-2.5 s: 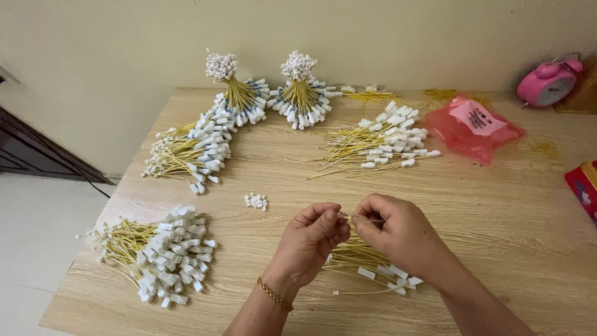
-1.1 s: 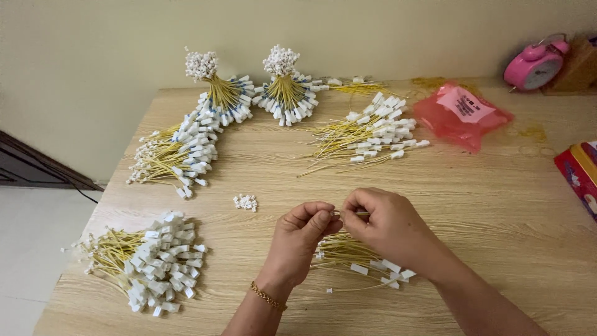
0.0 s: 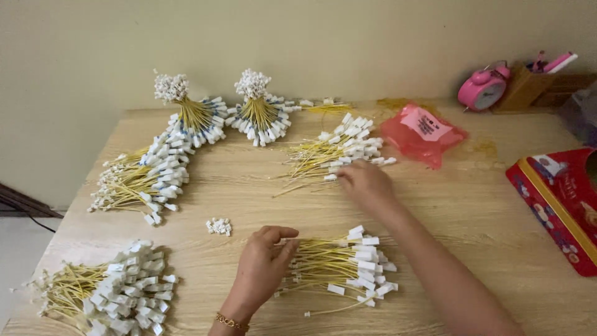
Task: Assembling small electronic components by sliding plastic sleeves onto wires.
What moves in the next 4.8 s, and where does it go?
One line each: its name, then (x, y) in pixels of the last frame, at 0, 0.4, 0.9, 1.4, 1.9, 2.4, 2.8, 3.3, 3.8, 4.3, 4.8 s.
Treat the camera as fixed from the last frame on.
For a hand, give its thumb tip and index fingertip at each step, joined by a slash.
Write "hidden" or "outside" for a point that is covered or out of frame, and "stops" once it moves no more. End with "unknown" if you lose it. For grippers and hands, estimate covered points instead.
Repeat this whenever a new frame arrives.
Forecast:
yellow wire with white plug: (303, 185) (313, 181) (317, 225) (317, 243) (318, 241) (323, 238) (322, 243) (332, 235) (336, 236) (327, 240) (330, 240)
left hand: (296, 242)/(295, 235) (292, 233)/(289, 219) (301, 228)/(302, 228) (297, 241)/(298, 236) (293, 239)/(297, 233) (296, 239)/(302, 233) (297, 238)/(300, 237) (229, 217)/(223, 215) (231, 219)/(228, 221) (286, 227)/(296, 220) (287, 227)/(297, 221)
right hand: (341, 180)/(340, 174) (330, 185)/(333, 180) (341, 229)/(342, 221) (303, 240)/(306, 232) (304, 241)/(305, 235) (310, 237)/(309, 236) (313, 241)/(316, 237) (322, 233)/(323, 232) (323, 235)/(324, 235) (313, 236)/(315, 236) (314, 235)/(317, 234)

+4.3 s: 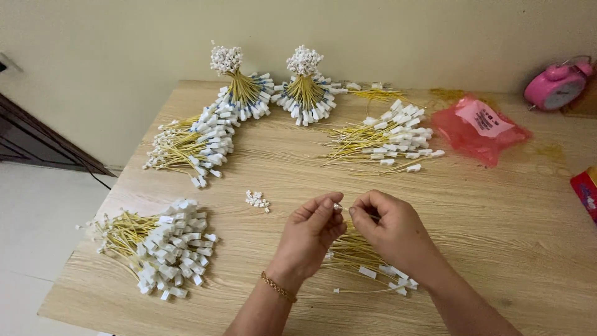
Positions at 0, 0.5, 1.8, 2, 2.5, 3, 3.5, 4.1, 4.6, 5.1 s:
yellow wire with white plug: (355, 162) (355, 162) (355, 162) (355, 162) (355, 162) (376, 203) (366, 216) (371, 220) (382, 216) (383, 220)
left hand: (328, 203)/(337, 198) (329, 203)/(338, 199) (339, 210)/(342, 200) (336, 211)/(339, 205) (336, 216)/(333, 210) (366, 207)/(364, 202) (344, 217)/(340, 215) (339, 219)/(340, 219) (273, 218)/(260, 216) (295, 211)/(293, 207)
right hand: (354, 214)/(356, 216) (356, 213)/(358, 214) (355, 216)/(357, 218) (365, 203)/(367, 203) (386, 165)/(395, 160) (399, 206)/(402, 198) (357, 218)/(357, 205) (353, 223)/(354, 219) (360, 217)/(363, 219) (360, 221)/(361, 223)

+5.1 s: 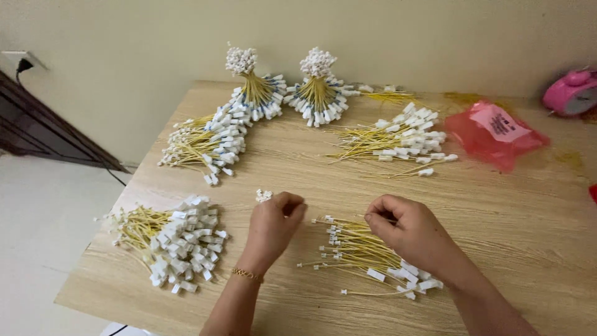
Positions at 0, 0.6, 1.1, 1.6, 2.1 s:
left hand: (304, 209)/(302, 204) (351, 216)/(354, 211) (352, 216)/(358, 216) (343, 210)/(348, 205) (346, 211)/(350, 204)

